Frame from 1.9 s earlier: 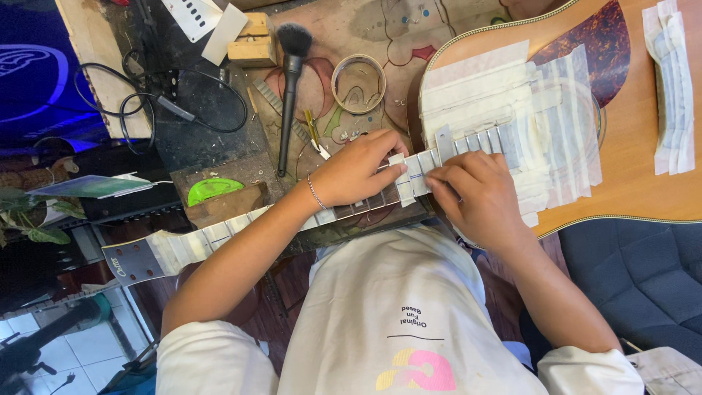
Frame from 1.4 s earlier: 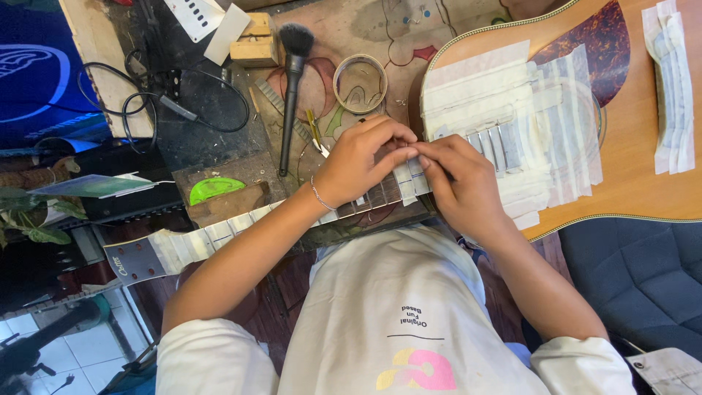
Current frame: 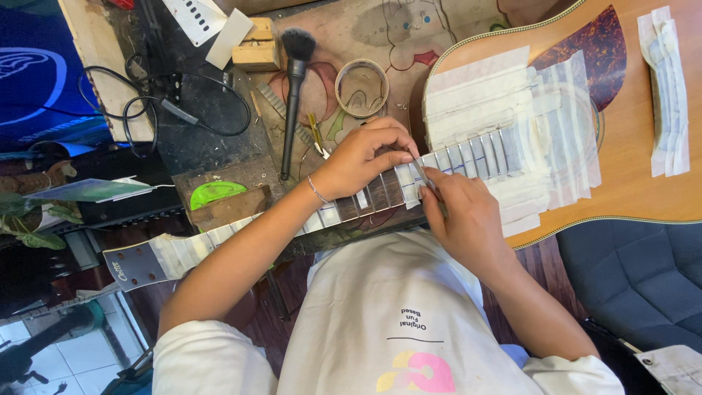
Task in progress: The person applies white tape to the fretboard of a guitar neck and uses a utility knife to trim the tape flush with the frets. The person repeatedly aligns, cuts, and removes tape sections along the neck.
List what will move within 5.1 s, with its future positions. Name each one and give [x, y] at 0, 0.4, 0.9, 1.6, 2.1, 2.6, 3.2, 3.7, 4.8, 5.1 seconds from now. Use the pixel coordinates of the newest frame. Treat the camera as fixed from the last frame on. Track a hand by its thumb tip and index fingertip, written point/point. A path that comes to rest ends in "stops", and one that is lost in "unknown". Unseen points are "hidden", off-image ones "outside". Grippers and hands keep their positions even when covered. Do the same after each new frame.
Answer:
utility knife blade: [424, 177] [419, 182] [409, 176] [407, 174] [410, 178] [417, 202] [450, 200] [448, 151] [453, 155] [453, 156]
left hand: [415, 154]/[417, 152] [407, 159]/[411, 149] [402, 164]/[409, 153] [402, 164]/[404, 154] [403, 166]/[404, 156] [402, 162]/[404, 156] [415, 185]/[418, 185] [426, 187]/[413, 189] [423, 177]/[415, 170] [421, 186]/[415, 178]
right hand: [422, 190]/[423, 173] [424, 203]/[417, 184] [418, 205]/[410, 180] [417, 206]/[409, 181] [418, 214]/[411, 190] [427, 237]/[420, 213] [455, 220]/[452, 194] [460, 176]/[454, 151] stops

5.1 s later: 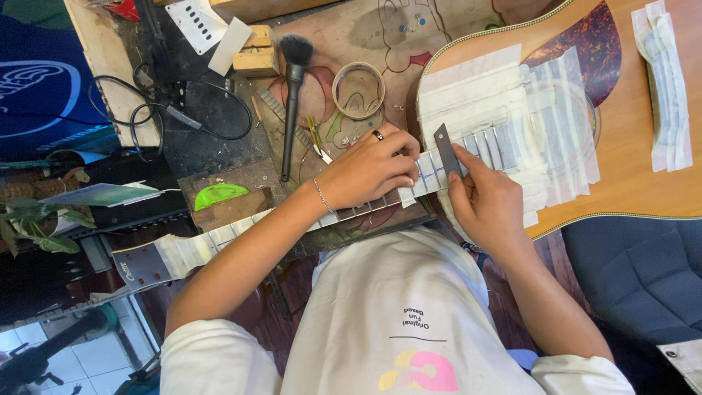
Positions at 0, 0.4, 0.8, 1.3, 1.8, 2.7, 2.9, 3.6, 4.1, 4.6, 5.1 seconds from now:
utility knife blade: [448, 154] [448, 154] [424, 196] [410, 185] [401, 172] [406, 182] [403, 177] [443, 145] [432, 143] stops
left hand: [415, 184]/[410, 177] [411, 166]/[405, 162] [396, 168]/[407, 154] [394, 141]/[394, 148] [394, 160]/[404, 152] [395, 160]/[405, 154] [394, 160]/[404, 153] [406, 176]/[414, 166] [409, 169]/[401, 165] [400, 149]/[397, 146] [386, 135]/[387, 134]
right hand: [456, 177]/[453, 151] [454, 178]/[453, 153] [427, 206]/[424, 184] [421, 206]/[409, 185] [413, 206]/[403, 180] [415, 217]/[405, 193] [412, 211]/[402, 187] [451, 170]/[452, 142] [437, 163]/[437, 140] [444, 167]/[448, 141] [442, 166]/[446, 143]

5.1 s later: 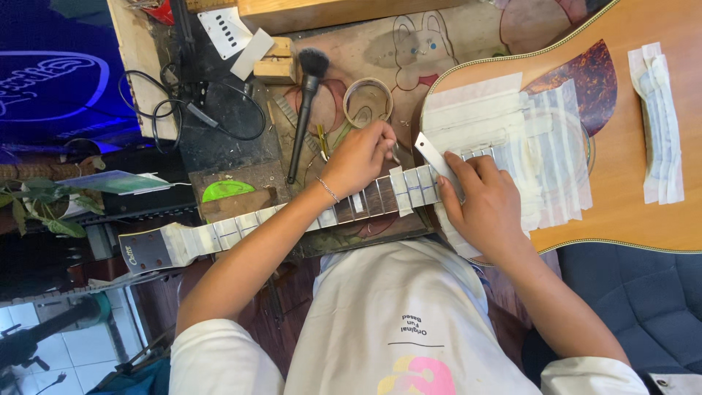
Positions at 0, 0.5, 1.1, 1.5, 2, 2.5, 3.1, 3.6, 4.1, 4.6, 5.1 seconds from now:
thin white tape offcut: [395, 157] [400, 146] [393, 141] [382, 137] hidden hidden hidden hidden hidden hidden hidden
left hand: [391, 145]/[392, 144] [386, 149]/[399, 147] [393, 150]/[399, 139] [377, 144]/[391, 138] [405, 191]/[410, 170] [407, 202]/[411, 168] [420, 212]/[409, 160] [413, 209]/[412, 157] [403, 190]/[407, 169] [397, 168]/[396, 170] [398, 162]/[396, 168]
right hand: [442, 177]/[447, 156] [420, 215]/[417, 209] [412, 219]/[404, 212] [413, 219]/[408, 215] [413, 219]/[408, 216] [413, 219]/[410, 216] [411, 218]/[413, 219] [416, 216]/[417, 219] [419, 201]/[421, 196] [430, 171]/[429, 168] [431, 171]/[430, 167]

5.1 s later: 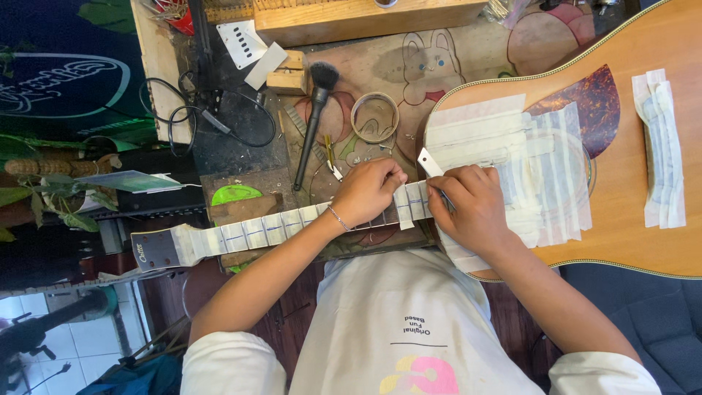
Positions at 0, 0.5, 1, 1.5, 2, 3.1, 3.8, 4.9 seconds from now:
left hand: [401, 177]/[399, 183] [393, 169]/[390, 174] [410, 225]/[408, 182] [386, 235]/[381, 174] [342, 194]/[346, 180] [339, 203]/[345, 189] [334, 201]/[348, 189] [334, 187]/[340, 182]
right hand: [432, 188]/[432, 184] [434, 186]/[434, 183] [427, 198]/[426, 191] [407, 229]/[398, 187] [395, 237]/[384, 181] [335, 203]/[340, 203] [335, 201]/[346, 207] [335, 201]/[339, 203]

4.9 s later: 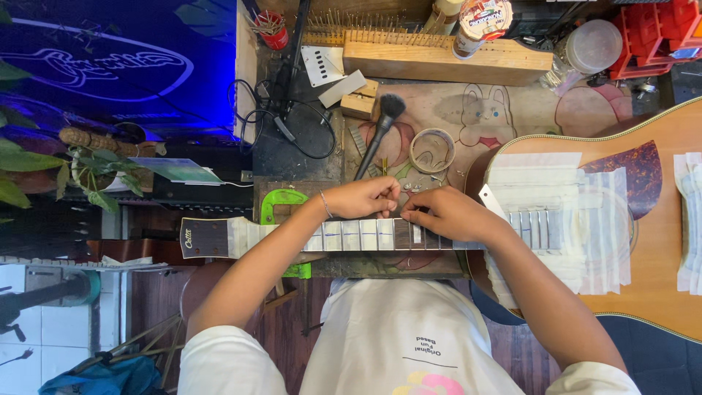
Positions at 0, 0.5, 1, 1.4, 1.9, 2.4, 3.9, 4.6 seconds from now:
white masking tape strip: [385, 234] [385, 234] [385, 234] [385, 234] [385, 234] [389, 234] [396, 268] [397, 270]
left hand: [391, 205]/[397, 202] [389, 216]/[390, 210] [386, 218]/[391, 205] [387, 220]/[391, 203] [379, 227]/[376, 195] [374, 234]/[380, 212] [382, 252]/[385, 233] unknown
right hand: [407, 216]/[406, 219] [407, 213]/[405, 218] [407, 209]/[404, 213] [405, 209]/[402, 212] [388, 223]/[390, 221] [388, 225]/[388, 225] [391, 281]/[390, 280] [403, 287]/[400, 286]

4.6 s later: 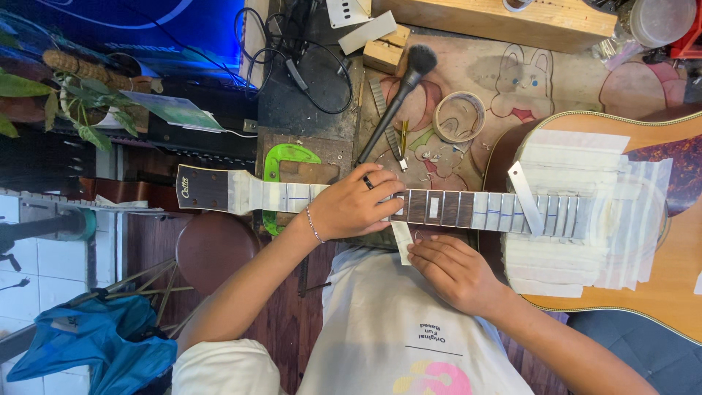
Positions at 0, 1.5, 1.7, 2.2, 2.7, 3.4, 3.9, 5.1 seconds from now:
white masking tape strip: [403, 241] [492, 206] [488, 208] [473, 213] [470, 209] [474, 205] [469, 207] [468, 212]
right hand: [415, 263]/[410, 261] [515, 217]/[527, 192] [495, 219]/[499, 209] [472, 239]/[484, 230] [478, 235]/[478, 231] [485, 220]/[493, 208] [469, 228]/[472, 219] [482, 239]/[475, 231]

